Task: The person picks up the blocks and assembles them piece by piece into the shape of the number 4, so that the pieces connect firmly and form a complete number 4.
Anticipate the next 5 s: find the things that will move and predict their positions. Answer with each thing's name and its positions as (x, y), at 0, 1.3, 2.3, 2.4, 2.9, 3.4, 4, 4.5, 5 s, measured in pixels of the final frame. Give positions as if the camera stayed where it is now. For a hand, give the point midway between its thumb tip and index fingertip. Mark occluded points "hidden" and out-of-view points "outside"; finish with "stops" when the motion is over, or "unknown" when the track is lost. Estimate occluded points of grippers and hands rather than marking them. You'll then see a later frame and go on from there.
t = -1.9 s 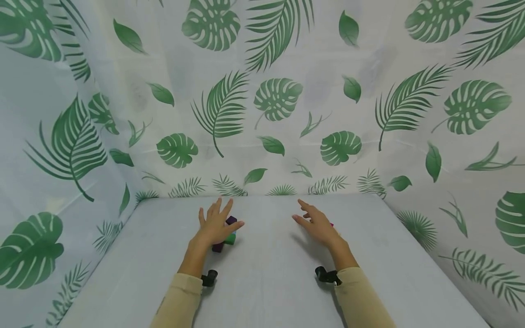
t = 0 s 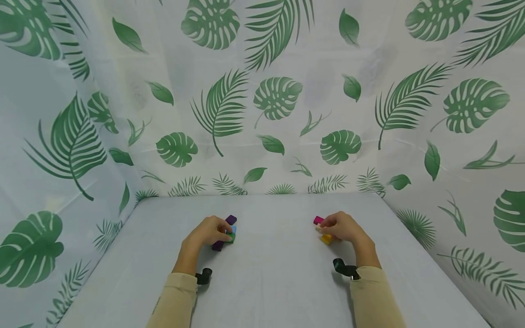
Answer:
dark green block: (231, 238) (231, 239) (243, 242) (245, 242) (248, 242) (254, 246) (261, 252) (263, 256) (263, 257)
yellow block: (326, 239) (320, 239) (301, 234) (299, 233) (295, 231) (289, 231) (283, 235) (279, 238) (275, 240)
left hand: (240, 235) (239, 237) (251, 241) (252, 240) (254, 240) (260, 245) (267, 251) stops
right hand: (329, 230) (327, 236) (311, 233) (310, 233) (306, 230) (300, 230) (294, 233) (289, 235) (285, 238)

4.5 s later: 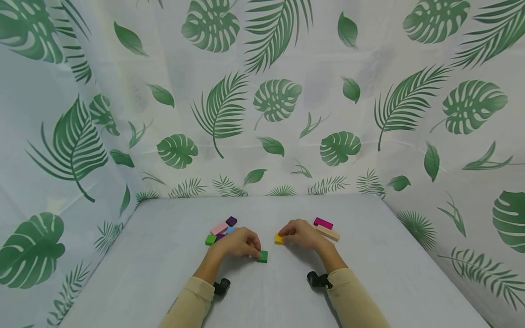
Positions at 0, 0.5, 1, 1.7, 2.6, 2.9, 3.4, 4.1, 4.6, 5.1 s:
yellow block: (279, 239) (274, 241) (272, 243) (268, 245) (266, 246) (264, 247) stops
right hand: (289, 236) (284, 239) (281, 241) (278, 242) (276, 245) (275, 246) stops

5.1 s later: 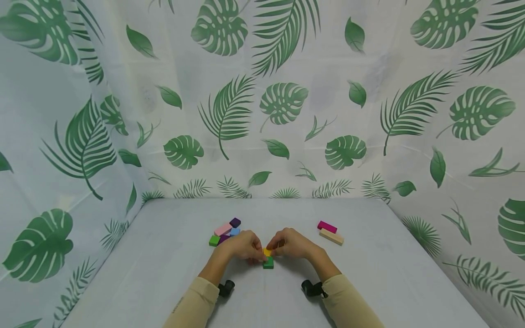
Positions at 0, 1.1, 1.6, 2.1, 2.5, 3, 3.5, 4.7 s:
left hand: (271, 257) (234, 231) (226, 236) (225, 239) (225, 240) (224, 241) (223, 241) (226, 235)

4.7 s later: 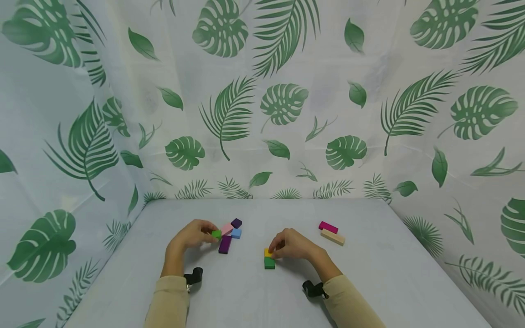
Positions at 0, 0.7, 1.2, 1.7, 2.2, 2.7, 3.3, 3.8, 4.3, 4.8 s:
light green block: (217, 234) (235, 225) (247, 230) (251, 239) (252, 242) (253, 243) (256, 243) (259, 242) (261, 243) (264, 243)
left hand: (227, 236) (246, 225) (258, 231) (263, 239) (262, 243) (261, 240) (264, 239) (268, 240) (269, 240) (272, 241)

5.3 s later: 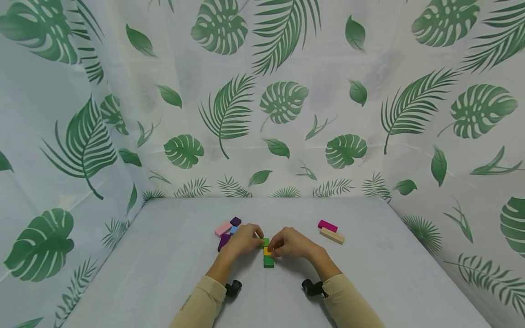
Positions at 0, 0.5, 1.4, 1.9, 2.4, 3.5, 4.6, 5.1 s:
right hand: (278, 253) (278, 253) (278, 253) (278, 253) (285, 241) (311, 228) (331, 232) (337, 232)

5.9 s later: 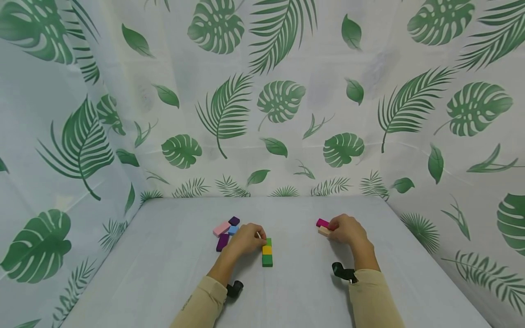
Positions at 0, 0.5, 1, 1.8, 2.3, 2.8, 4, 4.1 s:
long natural wood block: (326, 232) (325, 234) (317, 235) (306, 235) (294, 235) (282, 233) (273, 234) (272, 234)
right hand: (337, 233) (335, 234) (327, 236) (316, 235) (304, 236) (293, 233) (286, 233) (286, 233)

